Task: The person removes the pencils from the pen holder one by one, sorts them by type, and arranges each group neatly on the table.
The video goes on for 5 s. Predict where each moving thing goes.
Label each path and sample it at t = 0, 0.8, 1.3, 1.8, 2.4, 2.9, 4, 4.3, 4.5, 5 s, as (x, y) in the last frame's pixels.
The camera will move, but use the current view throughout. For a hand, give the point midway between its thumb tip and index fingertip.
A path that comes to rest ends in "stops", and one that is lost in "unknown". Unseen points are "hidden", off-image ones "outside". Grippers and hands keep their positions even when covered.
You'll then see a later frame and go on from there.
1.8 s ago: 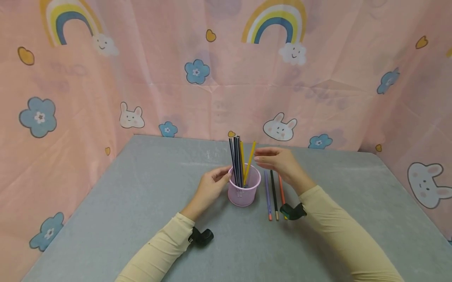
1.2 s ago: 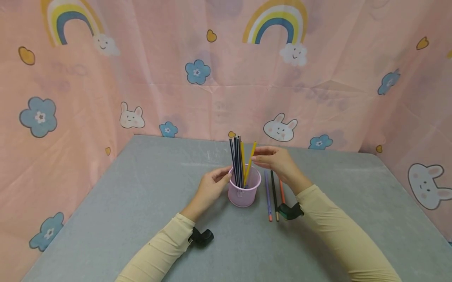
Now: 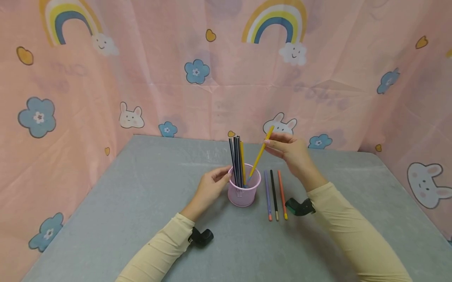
yellow pencil with blue eraser: (261, 154) (283, 151) (293, 163) (295, 176) (295, 186) (293, 190) (289, 195) stops
right hand: (271, 139) (294, 135) (299, 147) (300, 156) (297, 166) (296, 171) (292, 179) (290, 171) (285, 164) (266, 156)

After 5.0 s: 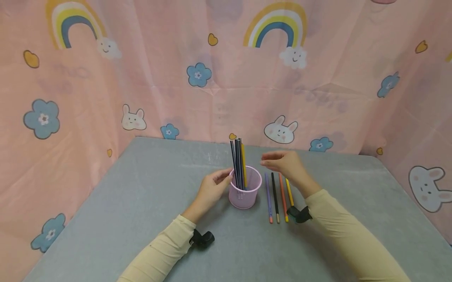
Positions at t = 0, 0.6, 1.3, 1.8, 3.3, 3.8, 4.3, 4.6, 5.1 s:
yellow pencil with blue eraser: (244, 168) (244, 168) (245, 168) (246, 165) (281, 151) (294, 163) (301, 174) (302, 179) (304, 186)
right hand: (267, 158) (252, 157) (249, 157) (250, 154) (287, 139) (299, 148) (305, 156) (306, 161) (306, 169)

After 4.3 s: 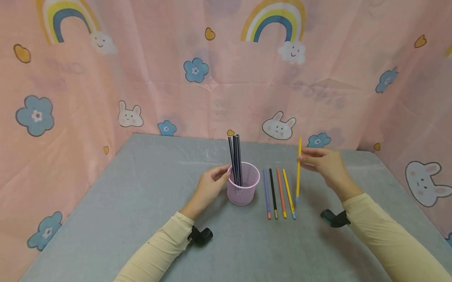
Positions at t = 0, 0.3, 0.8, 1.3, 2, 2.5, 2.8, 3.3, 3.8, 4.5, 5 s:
yellow pencil with blue eraser: (299, 171) (300, 175) (302, 182) (300, 187) (297, 192) stops
right hand: (304, 152) (304, 158) (304, 165) (301, 171) (299, 176) (297, 178) (301, 171) (293, 163) (274, 164) (263, 168) (262, 170)

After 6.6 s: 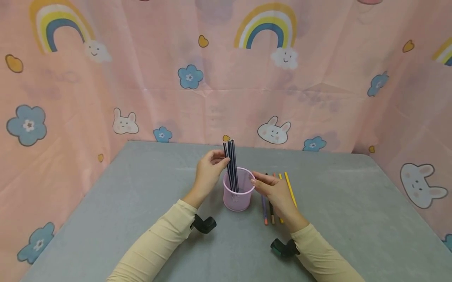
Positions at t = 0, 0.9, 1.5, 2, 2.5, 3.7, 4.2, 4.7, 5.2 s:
dark striped pencil with white eraser: (229, 169) (221, 158) (206, 151) (208, 169) (211, 180) (213, 190) (212, 193) stops
left hand: (234, 155) (223, 142) (207, 136) (215, 149) (220, 158) (223, 170) (220, 175) stops

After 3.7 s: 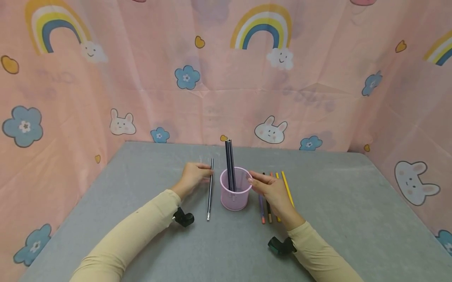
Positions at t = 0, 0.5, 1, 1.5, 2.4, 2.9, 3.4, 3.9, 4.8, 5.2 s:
dark striped pencil with white eraser: (229, 168) (229, 168) (229, 168) (229, 168) (229, 168) (229, 168) (229, 168) (229, 167) (226, 158) (222, 152)
left hand: (220, 170) (218, 174) (217, 176) (217, 173) (231, 156) (234, 154) (236, 153) (236, 153) (231, 141) (226, 136)

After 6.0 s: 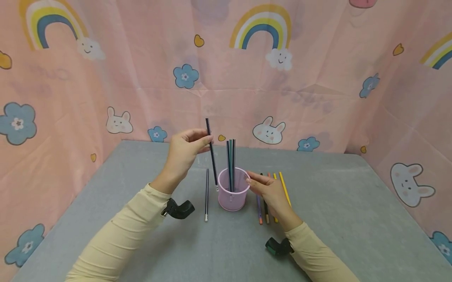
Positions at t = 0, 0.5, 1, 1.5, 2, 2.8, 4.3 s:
dark striped pencil with white eraser: (213, 155) (209, 163) (204, 173) (200, 181) (199, 189) (199, 193) (198, 195)
left hand: (218, 136) (216, 142) (213, 151) (210, 160) (210, 169) (210, 175) (211, 166)

